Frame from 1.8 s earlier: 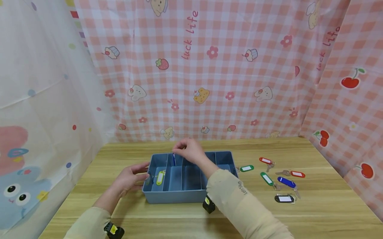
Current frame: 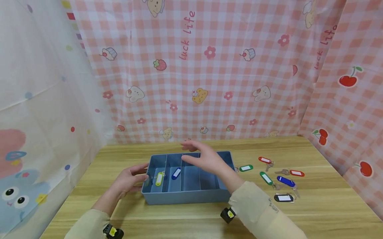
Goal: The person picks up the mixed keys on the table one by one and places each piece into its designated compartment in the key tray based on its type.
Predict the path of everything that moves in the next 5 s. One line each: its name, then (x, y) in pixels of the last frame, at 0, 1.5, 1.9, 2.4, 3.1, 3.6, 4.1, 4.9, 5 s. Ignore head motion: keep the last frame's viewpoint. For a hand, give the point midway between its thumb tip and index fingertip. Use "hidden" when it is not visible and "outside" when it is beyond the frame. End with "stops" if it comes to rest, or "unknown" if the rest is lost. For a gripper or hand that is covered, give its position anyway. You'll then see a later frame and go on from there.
right hand: (181, 149) (219, 155) (231, 156) (244, 157) (260, 162) (271, 165) (278, 171) (283, 175) (284, 176)

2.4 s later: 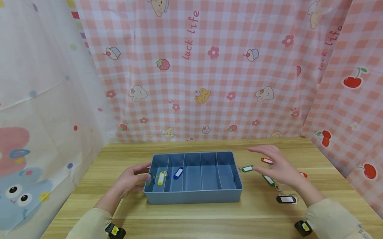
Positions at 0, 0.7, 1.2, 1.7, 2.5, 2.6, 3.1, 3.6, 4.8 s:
right hand: (247, 157) (263, 163) (274, 166) (280, 172) (286, 177) (286, 177) (286, 180) (287, 181) (290, 180)

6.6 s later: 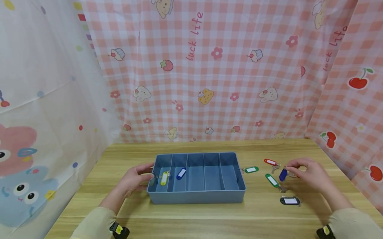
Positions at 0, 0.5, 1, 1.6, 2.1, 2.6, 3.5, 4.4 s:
key with blue tag: (284, 174) (275, 172) (268, 168) (260, 160) (251, 155) (239, 154) (211, 158) (190, 160)
right hand: (281, 165) (272, 164) (266, 159) (258, 152) (250, 146) (238, 144) (210, 148) (189, 150)

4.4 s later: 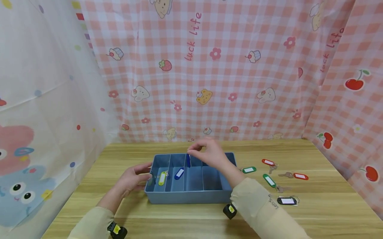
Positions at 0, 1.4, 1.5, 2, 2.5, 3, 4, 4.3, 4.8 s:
key with blue tag: (189, 160) (179, 169) (179, 169) (180, 179) stops
right hand: (187, 150) (177, 159) (177, 159) (176, 157) (177, 157) (182, 157) (206, 158) (214, 157) (234, 155)

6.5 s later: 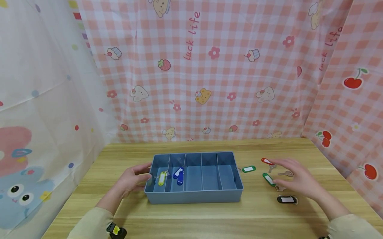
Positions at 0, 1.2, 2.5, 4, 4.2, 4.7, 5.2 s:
key with green tag: (270, 181) (270, 181) (270, 180) (277, 176) (275, 174) (274, 170) (265, 166)
right hand: (266, 169) (269, 179) (268, 183) (272, 167) (272, 165) (270, 160) (261, 156)

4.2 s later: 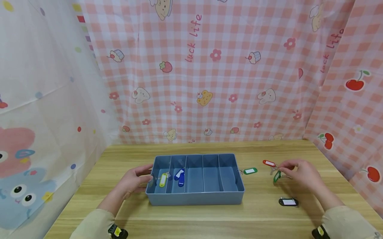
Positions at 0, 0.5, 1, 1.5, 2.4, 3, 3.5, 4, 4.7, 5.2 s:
key with green tag: (277, 176) (275, 171) (266, 168) (255, 161) (234, 155) (213, 158) (202, 159) (199, 160) (197, 160) (195, 175)
right hand: (273, 167) (271, 162) (262, 158) (252, 152) (232, 146) (211, 149) (199, 149) (195, 150) (194, 151) (192, 150)

